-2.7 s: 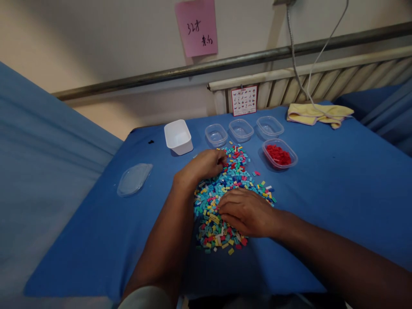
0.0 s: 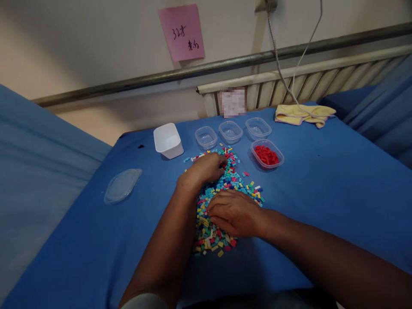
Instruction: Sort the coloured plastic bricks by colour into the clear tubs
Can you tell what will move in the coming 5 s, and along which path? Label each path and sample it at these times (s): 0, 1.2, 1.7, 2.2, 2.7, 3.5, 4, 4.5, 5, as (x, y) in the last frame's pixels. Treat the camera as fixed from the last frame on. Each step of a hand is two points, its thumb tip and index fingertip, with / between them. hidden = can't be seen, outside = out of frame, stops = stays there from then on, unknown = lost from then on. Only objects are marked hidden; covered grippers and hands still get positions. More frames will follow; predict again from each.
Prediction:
left hand: (221, 171)/(224, 170) (219, 168)/(223, 169) (224, 166)/(228, 166) (223, 166)/(225, 167) (257, 146)/(261, 145) (226, 171)/(232, 169) (225, 173)/(230, 170) (221, 168)/(224, 166) (231, 173)/(232, 176)

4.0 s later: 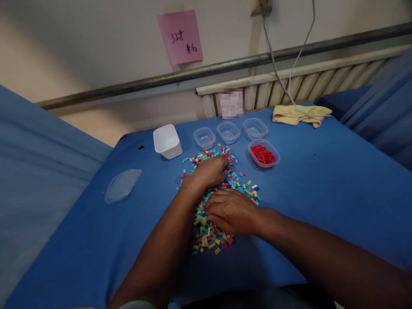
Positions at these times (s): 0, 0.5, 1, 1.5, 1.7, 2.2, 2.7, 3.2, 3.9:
left hand: (222, 172)/(228, 170) (219, 168)/(222, 166) (229, 172)/(230, 175) (246, 158)/(250, 159) (250, 140)/(254, 135) (190, 155)/(193, 153) (176, 156)/(180, 154) stops
right hand: (207, 219)/(207, 218) (207, 219)/(208, 219) (209, 219)/(208, 219) (208, 219)/(210, 219) (209, 218)/(211, 218) (208, 214)/(204, 216) (208, 159)/(209, 160) (213, 142)/(215, 145) (215, 164)/(212, 163)

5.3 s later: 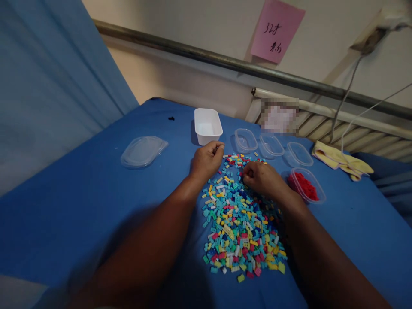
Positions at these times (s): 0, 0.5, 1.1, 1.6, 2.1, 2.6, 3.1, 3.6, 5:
right hand: (248, 177)/(244, 178) (306, 175)/(305, 176) (242, 170)/(243, 155) (224, 185)/(228, 164) (246, 215)/(245, 186) (260, 167)/(261, 169) (261, 173)/(257, 169) (258, 168)/(257, 169) (263, 166)/(256, 163)

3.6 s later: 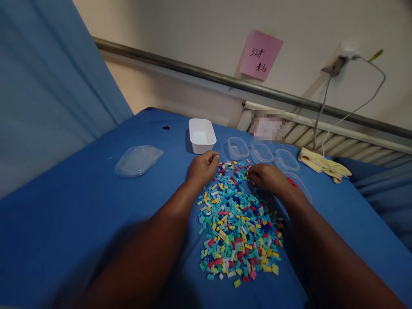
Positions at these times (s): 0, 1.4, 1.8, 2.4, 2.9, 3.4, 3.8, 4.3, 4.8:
right hand: (251, 175)/(250, 176) (255, 173)/(248, 170) (255, 168)/(253, 171) (249, 168)/(245, 168) (265, 167)/(259, 165) (280, 173)/(275, 170) (236, 172)/(233, 167) (242, 175)/(239, 175) (244, 169)/(239, 171)

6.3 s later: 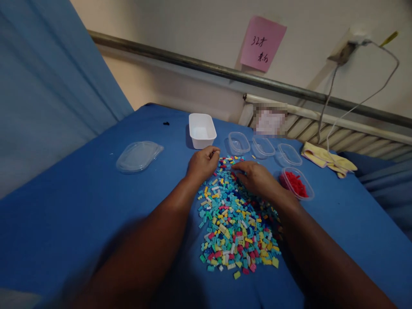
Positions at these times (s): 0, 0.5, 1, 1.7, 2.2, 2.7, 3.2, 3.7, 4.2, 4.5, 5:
left hand: (218, 153)/(220, 152) (218, 153)/(221, 153) (218, 153)/(221, 153) (219, 154)/(221, 154) (218, 154)/(221, 154) (220, 161)/(229, 158) (221, 153)/(225, 155) (222, 163)/(226, 163) (219, 163)/(224, 162) (216, 165)/(223, 159) (223, 164)/(224, 163)
right hand: (237, 174)/(230, 170) (237, 177)/(230, 172) (242, 179)/(233, 181) (226, 167)/(223, 169) (239, 169)/(232, 170) (296, 175)/(292, 172) (268, 198)/(259, 190) (270, 195)/(260, 189) (267, 195)/(258, 193) (267, 195)/(257, 194) (266, 199)/(256, 197)

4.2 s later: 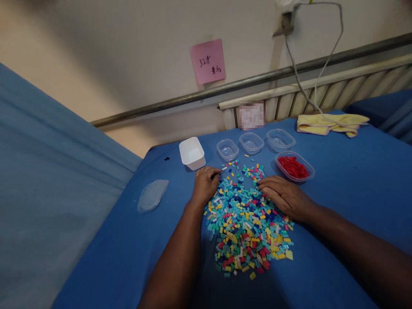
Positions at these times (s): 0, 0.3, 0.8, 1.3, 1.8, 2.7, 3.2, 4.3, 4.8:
left hand: (217, 176)/(221, 172) (216, 178)/(220, 170) (219, 175)/(221, 173) (282, 169)/(284, 165) (256, 161)/(254, 157) (234, 174)/(236, 166) (241, 184)/(246, 178) (233, 179)/(231, 168) (245, 223)/(240, 197)
right hand: (263, 191)/(257, 191) (263, 192)/(257, 192) (261, 197)/(255, 197) (256, 209)/(253, 207) (259, 192)/(255, 195) (254, 184)/(251, 171) (241, 186)/(235, 175) (235, 182)/(233, 168) (250, 227)/(239, 201)

